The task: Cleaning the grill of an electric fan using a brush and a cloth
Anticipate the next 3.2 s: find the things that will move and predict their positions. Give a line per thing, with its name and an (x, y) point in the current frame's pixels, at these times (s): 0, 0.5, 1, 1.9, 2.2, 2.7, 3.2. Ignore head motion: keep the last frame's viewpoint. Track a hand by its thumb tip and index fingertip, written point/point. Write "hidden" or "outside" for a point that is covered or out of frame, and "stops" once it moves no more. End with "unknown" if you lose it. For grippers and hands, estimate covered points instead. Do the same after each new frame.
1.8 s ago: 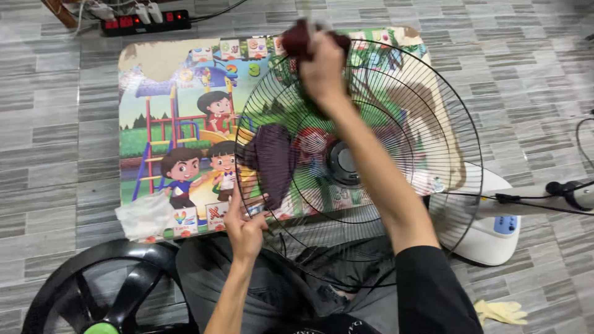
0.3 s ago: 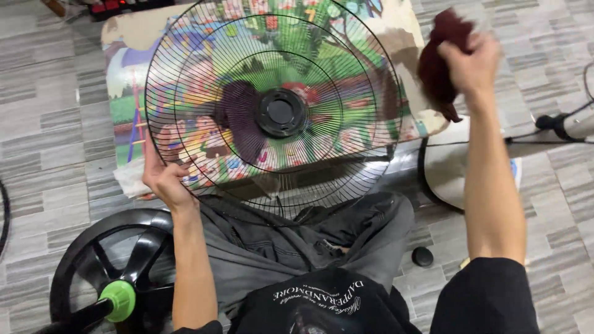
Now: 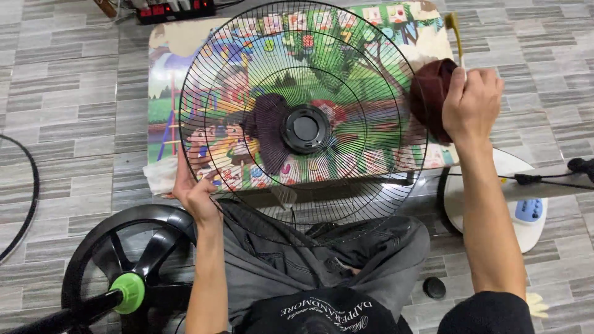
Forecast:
black wire fan grill: (304, 127) (304, 119) (305, 120) (309, 121) (311, 115) stops
yellow and white toothbrush: (459, 51) (344, 67) (363, 76) (382, 69) (335, 119) (257, 26) (250, 80)
left hand: (217, 185)/(178, 144) (225, 200)/(178, 154) (226, 199)/(184, 152) (230, 204)/(181, 158) (233, 198)/(189, 156) stops
right hand: (453, 69)/(460, 90) (350, 80)/(364, 96) (367, 91)/(375, 108) (383, 88)/(390, 102) (346, 139)/(363, 150) (266, 44)/(284, 61) (259, 94)/(276, 101)

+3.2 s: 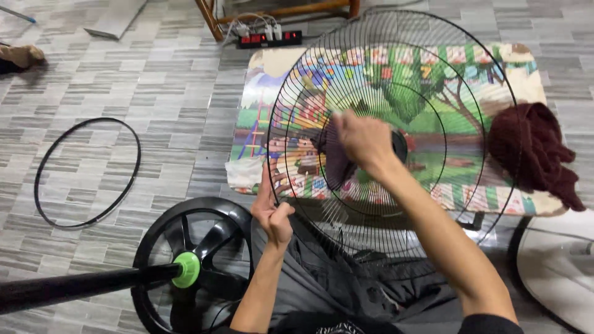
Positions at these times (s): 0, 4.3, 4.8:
black wire fan grill: (390, 143) (388, 168) (388, 168)

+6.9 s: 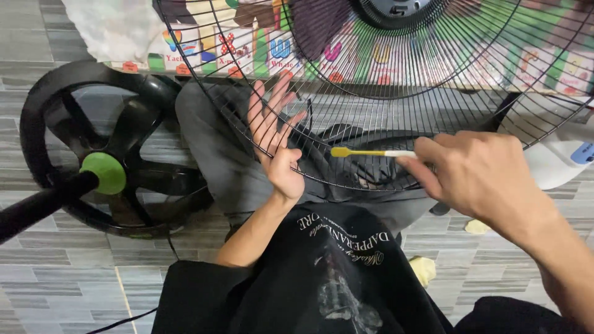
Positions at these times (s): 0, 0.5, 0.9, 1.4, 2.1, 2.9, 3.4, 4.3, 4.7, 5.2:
black wire fan grill: (397, 13) (400, 15) (400, 16) (403, 18) (388, 31) (381, 28) (391, 14) (401, 11) (402, 9) outside
yellow and white toothbrush: (381, 153) (379, 150) (374, 185) (384, 175) (436, 196) (400, 214) (446, 208) (440, 172) (470, 147) (487, 161)
left hand: (291, 151)/(262, 88) (292, 150)/(263, 90) (295, 154)/(264, 91) (297, 160)/(267, 95) (296, 163)/(262, 94) (292, 151)/(262, 91) (298, 153)/(270, 90) (301, 141)/(276, 90) (304, 155)/(273, 90) (297, 149)/(274, 88)
right hand: (405, 159)/(440, 172) (403, 163)/(430, 173) (407, 184)/(430, 194) (413, 183)/(441, 192) (464, 211)/(488, 227) (433, 227)/(455, 245) (480, 226)/(494, 227) (469, 186)/(492, 207) (467, 175)/(496, 201) (516, 176)/(535, 204)

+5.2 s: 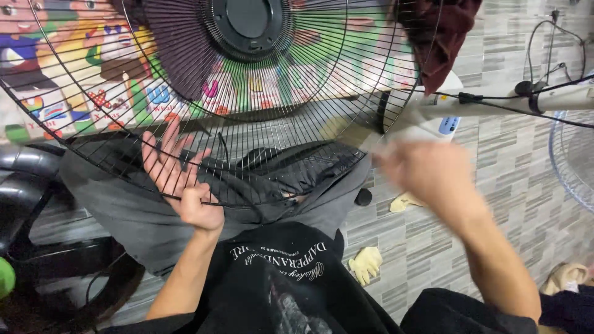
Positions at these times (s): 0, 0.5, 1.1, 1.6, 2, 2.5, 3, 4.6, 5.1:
black wire fan grill: (249, 24) (252, 23) (243, 11) (245, 10) (252, 17) (262, 5) outside outside outside
yellow and white toothbrush: (362, 139) (381, 163) (405, 129) (448, 31) outside outside outside hidden hidden
left hand: (196, 184)/(149, 136) (196, 184)/(151, 139) (201, 193)/(147, 141) (207, 188)/(154, 134) (203, 183)/(156, 135) (213, 187)/(164, 128) (212, 180)/(162, 123) (207, 146)/(154, 104) (240, 138)/(181, 70)
right hand: (383, 145)/(406, 161) (415, 159)/(450, 176) (428, 132)/(457, 137) outside outside outside outside (420, 51)/(411, 34) (507, 84)/(529, 93)

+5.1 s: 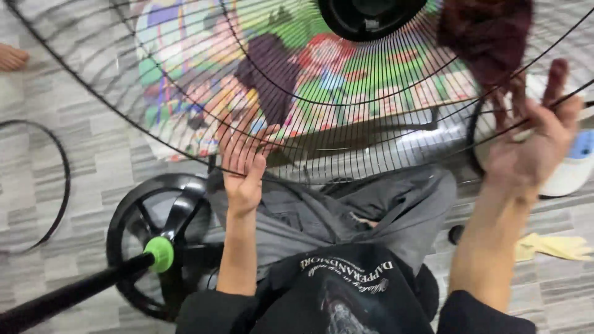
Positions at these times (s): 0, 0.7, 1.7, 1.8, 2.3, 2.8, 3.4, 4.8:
black wire fan grill: (369, 15) (450, 169) (344, 109) (329, 101) (309, 102) (306, 109) (310, 109) (310, 112)
yellow and white toothbrush: hidden outside (521, 144) (502, 141) (479, 130) (440, 111) (329, 171) (336, 130)
left hand: (262, 158)/(229, 119) (241, 80)/(290, 90) (158, 144)/(176, 151) (165, 150)/(181, 154) (184, 186)/(208, 173) (209, 184)/(211, 185) (240, 199)/(234, 197) (238, 199)/(233, 204)
right hand: (532, 105)/(558, 110) outside (470, 161)/(461, 162) (464, 160)/(446, 152) (425, 156)/(446, 167) (434, 135)/(435, 151) (351, 179)/(339, 162) (354, 121)/(363, 115)

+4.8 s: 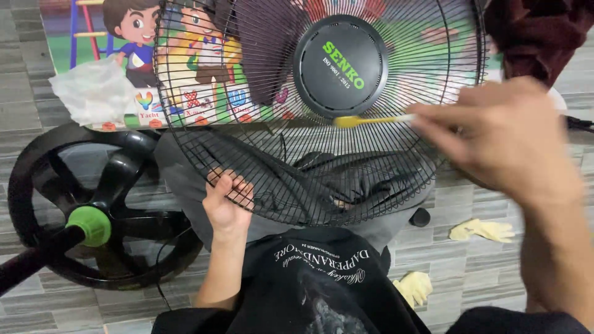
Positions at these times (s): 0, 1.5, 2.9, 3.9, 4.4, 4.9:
yellow and white toothbrush: (385, 120) (310, 102) (345, 134) (338, 114) (365, 117) (390, 78)
left hand: (226, 180)/(219, 183) (236, 178)/(230, 176) (241, 176)/(234, 177) (236, 177)/(234, 178) (234, 181)/(229, 179) (233, 185)/(228, 184)
right hand: (418, 116)/(431, 107) (336, 130)/(333, 109) (373, 157)/(370, 138) (369, 135)/(364, 114) (396, 142)/(392, 123) (427, 105)/(423, 96)

